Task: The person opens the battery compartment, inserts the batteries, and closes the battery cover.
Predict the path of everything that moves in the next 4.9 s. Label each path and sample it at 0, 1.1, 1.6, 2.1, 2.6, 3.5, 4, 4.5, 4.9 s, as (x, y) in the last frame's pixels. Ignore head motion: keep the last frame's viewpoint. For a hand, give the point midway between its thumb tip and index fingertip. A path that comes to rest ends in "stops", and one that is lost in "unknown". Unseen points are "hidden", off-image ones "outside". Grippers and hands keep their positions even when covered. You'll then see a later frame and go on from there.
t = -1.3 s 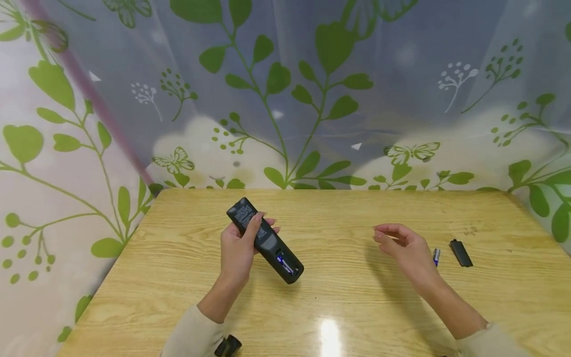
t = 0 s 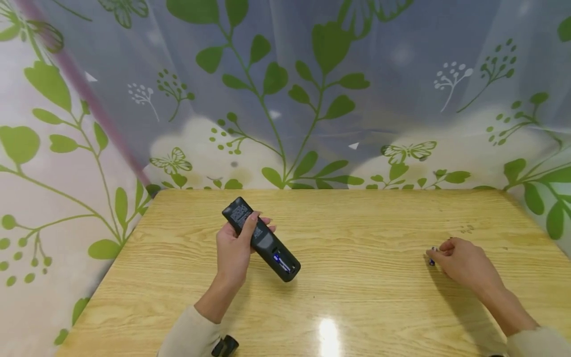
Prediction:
blue and silver battery: (433, 257) (433, 250) (422, 247) (394, 246) (347, 253) (299, 268) (296, 269) (295, 268) (292, 266)
right hand: (426, 248) (424, 255) (414, 251) (389, 250) (344, 256) (302, 271) (298, 269) stops

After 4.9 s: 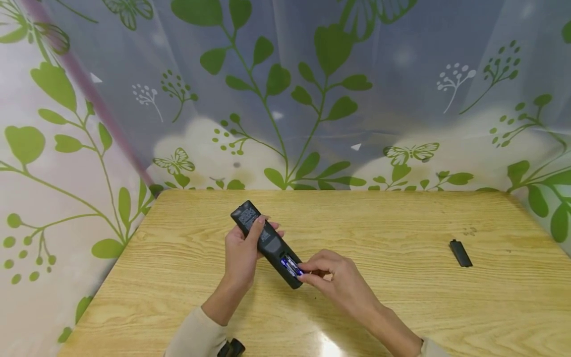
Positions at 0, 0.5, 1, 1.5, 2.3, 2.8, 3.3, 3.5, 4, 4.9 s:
right hand: (298, 269) (303, 265) (301, 270) (302, 270) (301, 267) (300, 269) (301, 268) (301, 268) (310, 261) (381, 233)

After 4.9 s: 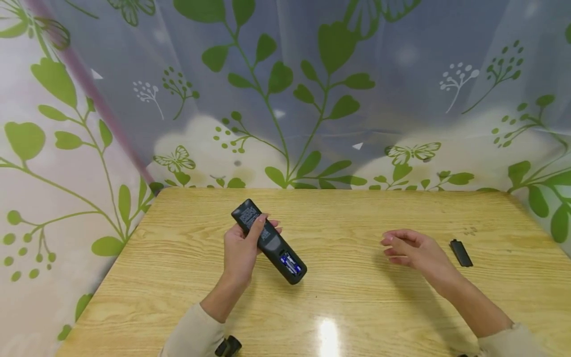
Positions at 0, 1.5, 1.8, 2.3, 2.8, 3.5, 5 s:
black battery cover: (461, 253) (461, 253) (461, 253) (459, 247) (459, 247) (458, 245) (353, 242)
right hand: (382, 232) (441, 235) (441, 237) (441, 239) (442, 241) (441, 239) (338, 235)

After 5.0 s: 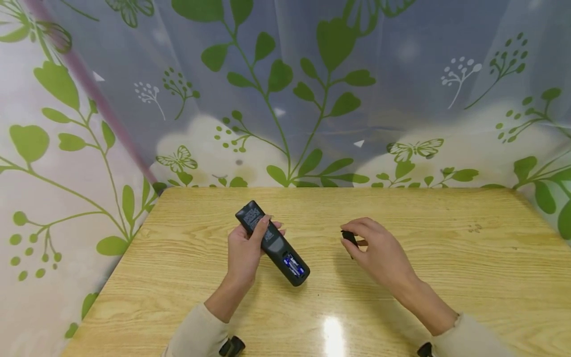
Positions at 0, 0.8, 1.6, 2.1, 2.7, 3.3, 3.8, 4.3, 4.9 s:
black battery cover: (352, 240) (302, 258) (299, 264) (298, 266) stops
right hand: (339, 233) (294, 254) (290, 261) (288, 262) (288, 261) (294, 247) (296, 250) stops

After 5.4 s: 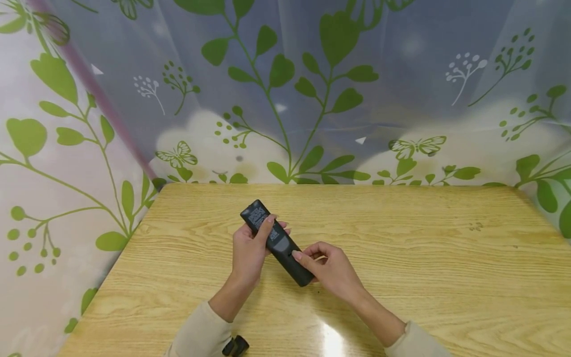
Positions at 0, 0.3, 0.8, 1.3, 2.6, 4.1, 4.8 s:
black remote control: (278, 243) (278, 243) (277, 241) (278, 242) (282, 239) (296, 232) (299, 235)
black battery cover: (299, 267) (299, 267) (298, 263) (301, 264) hidden (313, 256) hidden

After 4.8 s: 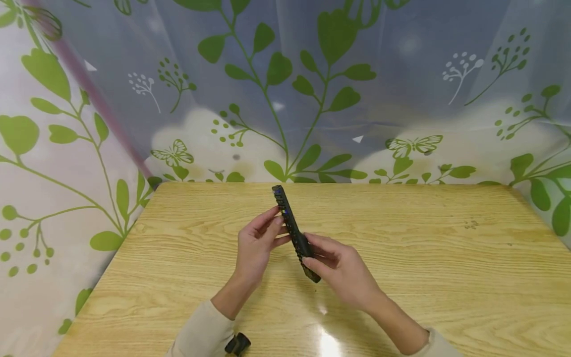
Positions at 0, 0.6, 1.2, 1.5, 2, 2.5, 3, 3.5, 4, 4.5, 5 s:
black remote control: (296, 234) (299, 232) (307, 233) (315, 233) (324, 236) (330, 238) (332, 244) (333, 246) (332, 249) stops
left hand: (282, 211) (285, 213) (293, 213) (300, 214) (309, 218) (315, 220) (318, 226) (319, 228) (320, 231) stops
right hand: (301, 243) (308, 239) (316, 237) (325, 235) (331, 236) (336, 238) (338, 244) (340, 246) (339, 247) (340, 246) (343, 244)

